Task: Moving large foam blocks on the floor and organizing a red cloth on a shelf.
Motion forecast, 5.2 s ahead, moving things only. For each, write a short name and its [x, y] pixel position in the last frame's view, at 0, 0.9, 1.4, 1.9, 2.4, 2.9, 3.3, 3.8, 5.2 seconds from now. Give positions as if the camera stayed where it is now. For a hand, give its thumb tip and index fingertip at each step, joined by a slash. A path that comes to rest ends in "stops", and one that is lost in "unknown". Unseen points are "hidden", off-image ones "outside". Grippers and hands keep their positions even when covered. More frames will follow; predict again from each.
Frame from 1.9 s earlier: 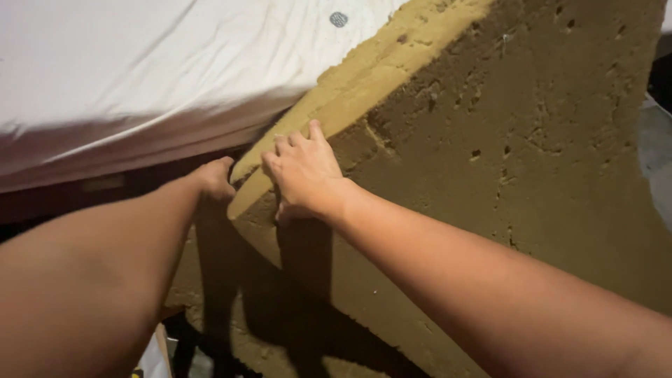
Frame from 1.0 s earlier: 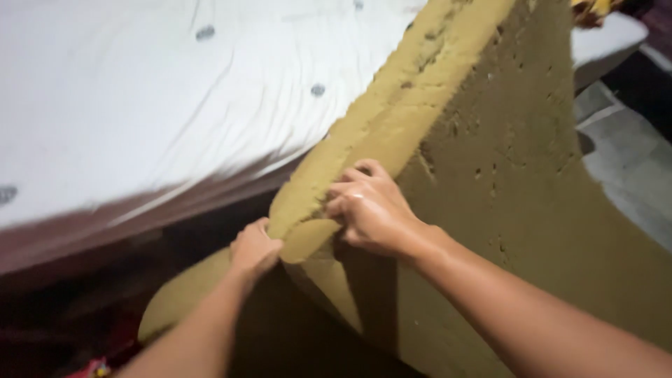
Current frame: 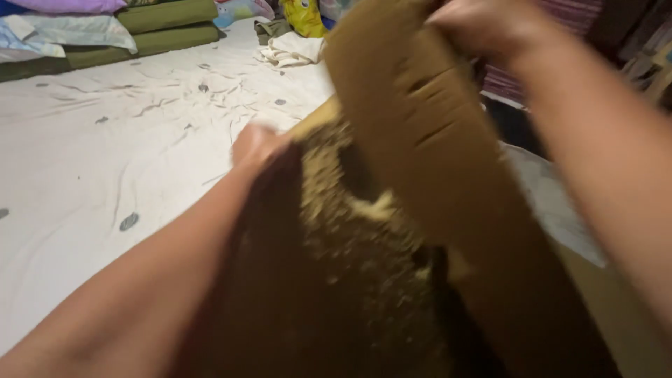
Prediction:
large folded yellow-brown foam mattress: [399, 231] [355, 220] [355, 251] [337, 257] [334, 257] [343, 272] [341, 292] [314, 291] [363, 267]
left hand: [286, 138]/[276, 150] [220, 270]/[205, 262] [201, 309]/[178, 291] [166, 369]/[117, 368] [159, 371]/outside [164, 368]/outside [149, 366]/outside [130, 377]/outside [222, 302]/[205, 259]
right hand: [412, 49]/[396, 29] [277, 218]/[262, 171] [244, 305]/[223, 245] [241, 307]/[199, 273] [237, 265]/[197, 250] [229, 255]/[246, 219] [232, 267]/[240, 265] [213, 302]/[222, 289] [244, 340]/[277, 261]

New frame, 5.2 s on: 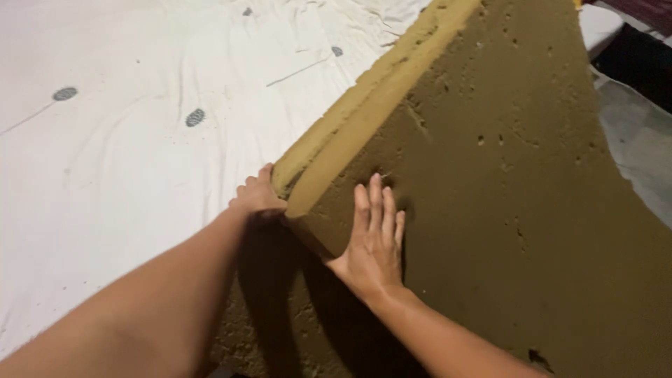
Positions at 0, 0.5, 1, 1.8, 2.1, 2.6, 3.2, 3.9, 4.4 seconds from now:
large folded yellow-brown foam mattress: [452, 200] [469, 220] [499, 226] [407, 87] outside [310, 44] [344, 79] [379, 84] [492, 178]
left hand: [285, 209]/[267, 163] [296, 204]/[289, 205] [333, 219]/[326, 226] [372, 88]/[368, 97] outside [201, 14]/[202, 13] [278, 6]/outside [283, 34]/outside [498, 280]/[503, 230]
right hand: [317, 255]/[363, 179] [354, 239]/[377, 177] [360, 271]/[379, 216] outside outside outside [280, 50]/[287, 2] [435, 178]/[452, 124] [614, 367]/[661, 315]

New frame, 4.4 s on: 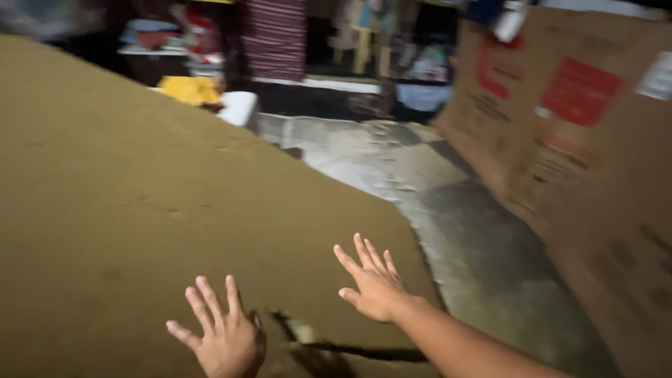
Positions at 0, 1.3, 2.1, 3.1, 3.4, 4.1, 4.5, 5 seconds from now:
left hand: [255, 308]/[224, 276] [474, 204]/[458, 175] [540, 171]/[518, 153] [427, 91]/[411, 81] [407, 72]/[393, 63] [351, 48]/[337, 38] [321, 31]/[308, 22] [287, 25]/[273, 17]
right hand: [342, 295]/[336, 246] [557, 232]/[574, 207] [617, 187]/[629, 164] [454, 91]/[456, 74] [432, 70]/[431, 54] [372, 44]/[370, 30] [341, 31]/[340, 21] [303, 19]/[300, 12]

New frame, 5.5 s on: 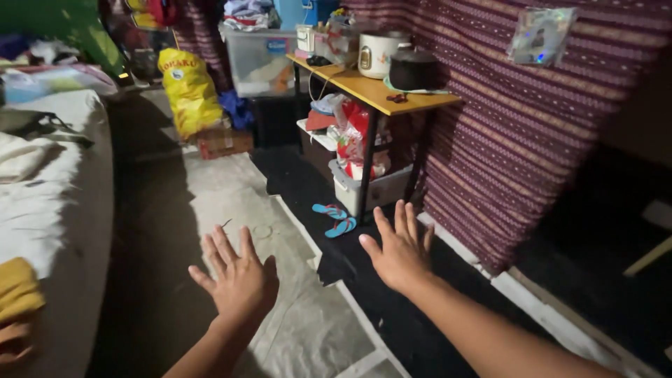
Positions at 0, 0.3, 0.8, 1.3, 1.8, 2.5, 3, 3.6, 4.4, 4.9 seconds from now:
left hand: [272, 264]/[241, 232] [280, 198]/[255, 172] [260, 163]/[234, 144] [256, 141]/[232, 131] [262, 136]/[238, 126] [282, 130]/[263, 120] [279, 111]/[262, 101] [243, 108]/[226, 100] [258, 84]/[246, 74] [303, 75]/[296, 69]
right hand: [364, 238]/[380, 206] [345, 184]/[359, 159] [310, 148]/[317, 127] [304, 130]/[306, 112] [309, 128]/[312, 112] [319, 123]/[323, 108] [318, 106]/[324, 93] [279, 101]/[283, 90] [289, 85]/[294, 75] [338, 83]/[348, 74]

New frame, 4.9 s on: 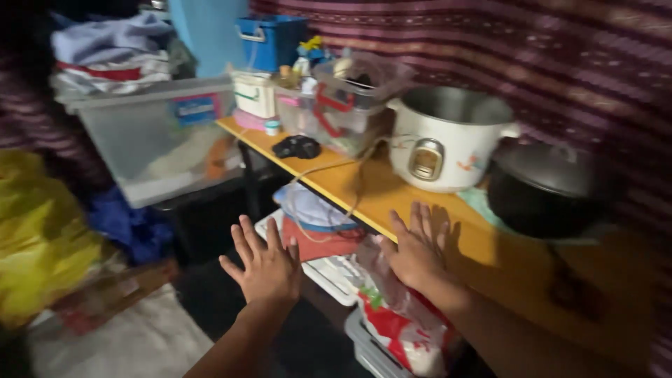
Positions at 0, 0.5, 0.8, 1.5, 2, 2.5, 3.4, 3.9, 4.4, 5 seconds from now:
left hand: [293, 240]/[266, 219] [312, 259]/[289, 231] [387, 310]/[366, 259] outside unknown
right hand: [380, 240]/[393, 209] [401, 268]/[421, 236] [471, 326]/[505, 295] outside unknown

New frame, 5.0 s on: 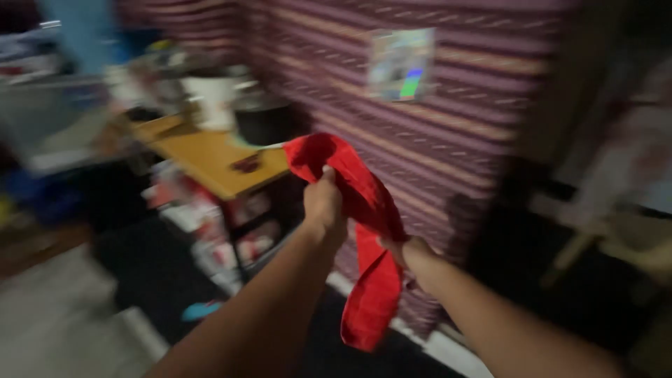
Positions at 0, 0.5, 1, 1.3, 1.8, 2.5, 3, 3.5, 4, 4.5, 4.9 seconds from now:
red cloth: [362, 210] [214, 203] [194, 155] [221, 156] [231, 156] [263, 217] [234, 187] [238, 181] [210, 160] [190, 147] [205, 160]
red and black scissors: [247, 163] [247, 163] [247, 163] [247, 163] [287, 164] [294, 162] [308, 166] stops
beige rice cooker power cord: hidden [151, 133] [151, 133] [151, 133] [151, 133] [151, 133] [151, 133] [151, 133] [161, 120] [173, 133] [166, 153]
left hand: [326, 169]/[341, 173] [213, 204]/[207, 192] [207, 166]/[202, 158] [229, 166]/[213, 148] [230, 154]/[226, 143] [268, 176]/[276, 169] [233, 169]/[240, 162] [182, 168]/[168, 167] [160, 122]/[159, 129] [163, 130]/[161, 128] [167, 143]/[171, 142]
right hand: [374, 239]/[379, 240] [239, 188]/[222, 188] [199, 155]/[201, 156] [237, 140]/[232, 152] [267, 178]/[267, 172] [276, 160]/[279, 156] [229, 162]/[238, 149] [230, 177]/[241, 153] [176, 152]/[191, 135] [174, 152]/[182, 134] [191, 148]/[199, 135]

